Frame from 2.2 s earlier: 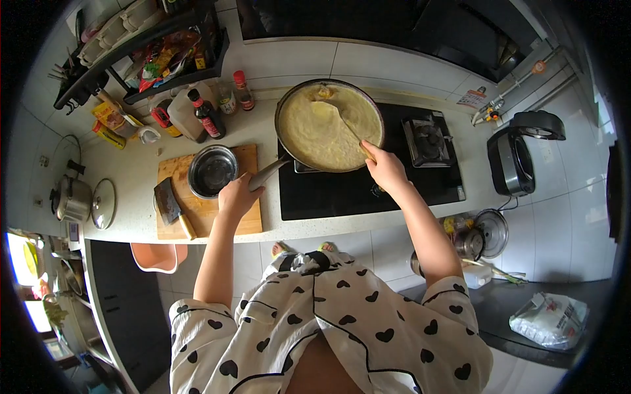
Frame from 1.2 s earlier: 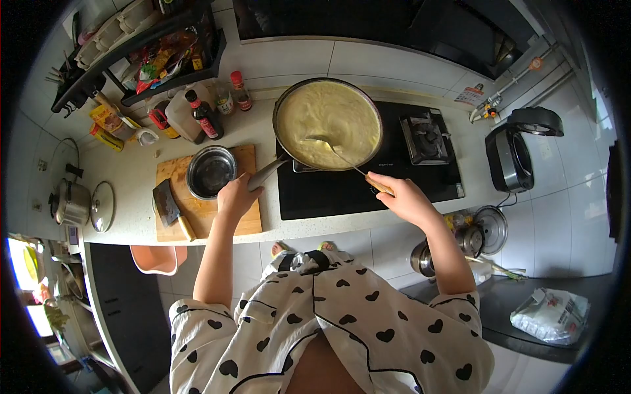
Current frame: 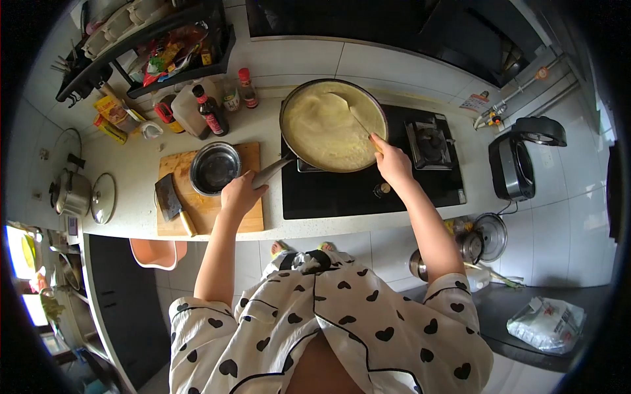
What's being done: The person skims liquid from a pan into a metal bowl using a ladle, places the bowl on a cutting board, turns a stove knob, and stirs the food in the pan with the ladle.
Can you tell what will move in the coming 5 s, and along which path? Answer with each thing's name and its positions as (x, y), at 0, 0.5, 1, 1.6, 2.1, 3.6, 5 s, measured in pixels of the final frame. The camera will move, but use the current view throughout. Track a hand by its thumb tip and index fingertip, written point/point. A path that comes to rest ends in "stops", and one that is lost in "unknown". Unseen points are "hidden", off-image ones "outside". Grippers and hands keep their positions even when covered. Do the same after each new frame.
metal ladle with wooden handle: (357, 118) (362, 135) (345, 152) (341, 164) (356, 153) (374, 120) (373, 128)
right hand: (377, 154)/(374, 135) (381, 170)/(381, 153) (364, 184)/(363, 168) (369, 183)/(360, 176) (384, 186)/(377, 172) (390, 161)/(389, 140) (394, 184)/(399, 160)

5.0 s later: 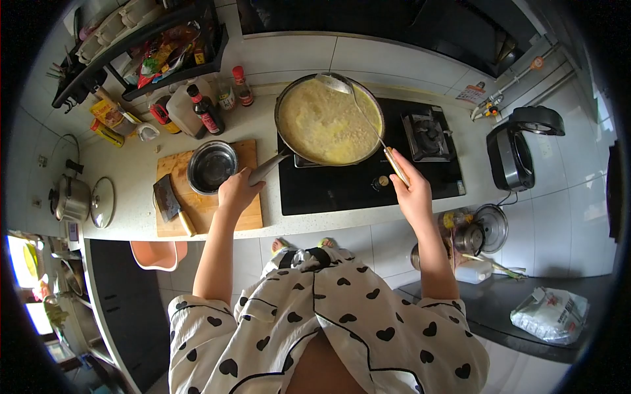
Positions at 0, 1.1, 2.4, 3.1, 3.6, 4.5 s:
metal ladle with wooden handle: (368, 120) (356, 93) (406, 122) (400, 110) (403, 125) (404, 144)
right hand: (391, 176)/(395, 151) (392, 126)/(382, 107) (446, 152)/(441, 139) (438, 142)/(432, 128) (443, 151)/(437, 141) (452, 162)/(442, 155)

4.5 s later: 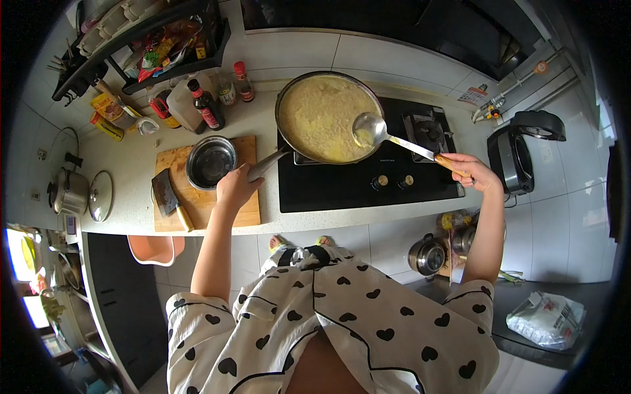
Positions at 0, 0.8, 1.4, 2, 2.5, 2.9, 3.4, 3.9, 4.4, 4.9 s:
metal ladle with wooden handle: (404, 144) (387, 151) (377, 154) (360, 151) (348, 138) (368, 121) (368, 123) (365, 127) (350, 141) (351, 127)
right hand: (453, 163)/(443, 156) (437, 165)/(426, 159) (429, 166)/(416, 160) (412, 160)/(399, 158) (393, 148)/(381, 147) (403, 142)/(394, 138) (399, 146)/(392, 142) (397, 151)/(390, 147) (390, 159)/(381, 157) (386, 149)/(376, 147)

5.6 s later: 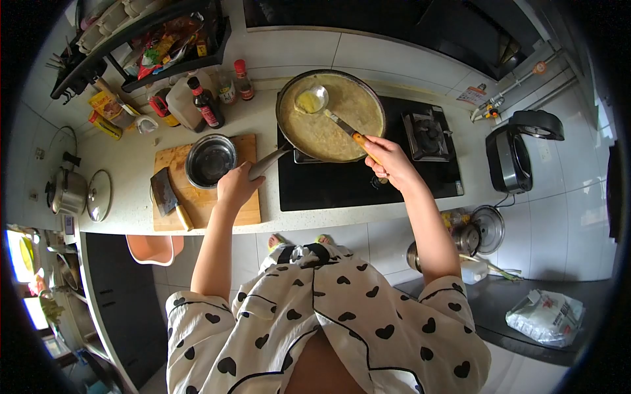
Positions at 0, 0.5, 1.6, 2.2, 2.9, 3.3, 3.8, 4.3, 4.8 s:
metal ladle with wooden handle: (341, 123) (335, 136) (325, 121) (331, 136) (339, 105) (341, 100) (347, 98) (355, 98) (364, 101)
right hand: (367, 143)/(359, 140) (366, 155)/(358, 153) (346, 141)/(341, 139) (365, 151)/(357, 154) (364, 114)/(360, 120) (372, 108)/(367, 114) (378, 106)/(374, 111) (384, 105)/(377, 110) (393, 113)/(386, 118)

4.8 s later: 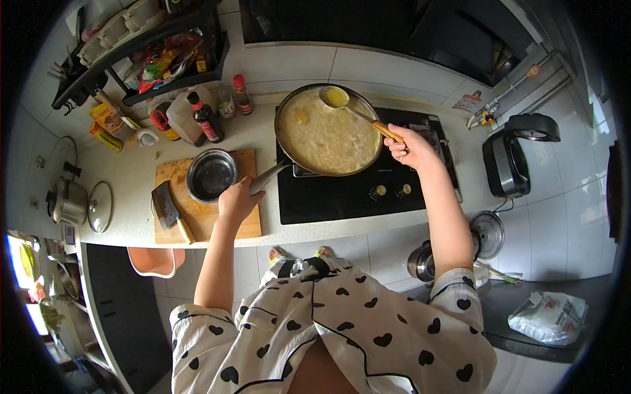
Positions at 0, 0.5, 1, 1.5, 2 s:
metal ladle with wooden handle: (361, 115) (377, 148) (384, 163) (381, 170) (383, 159)
right hand: (390, 125)/(382, 131) (404, 167)/(399, 169) (410, 187)/(402, 186) (410, 195)/(397, 193) (410, 183)/(400, 183)

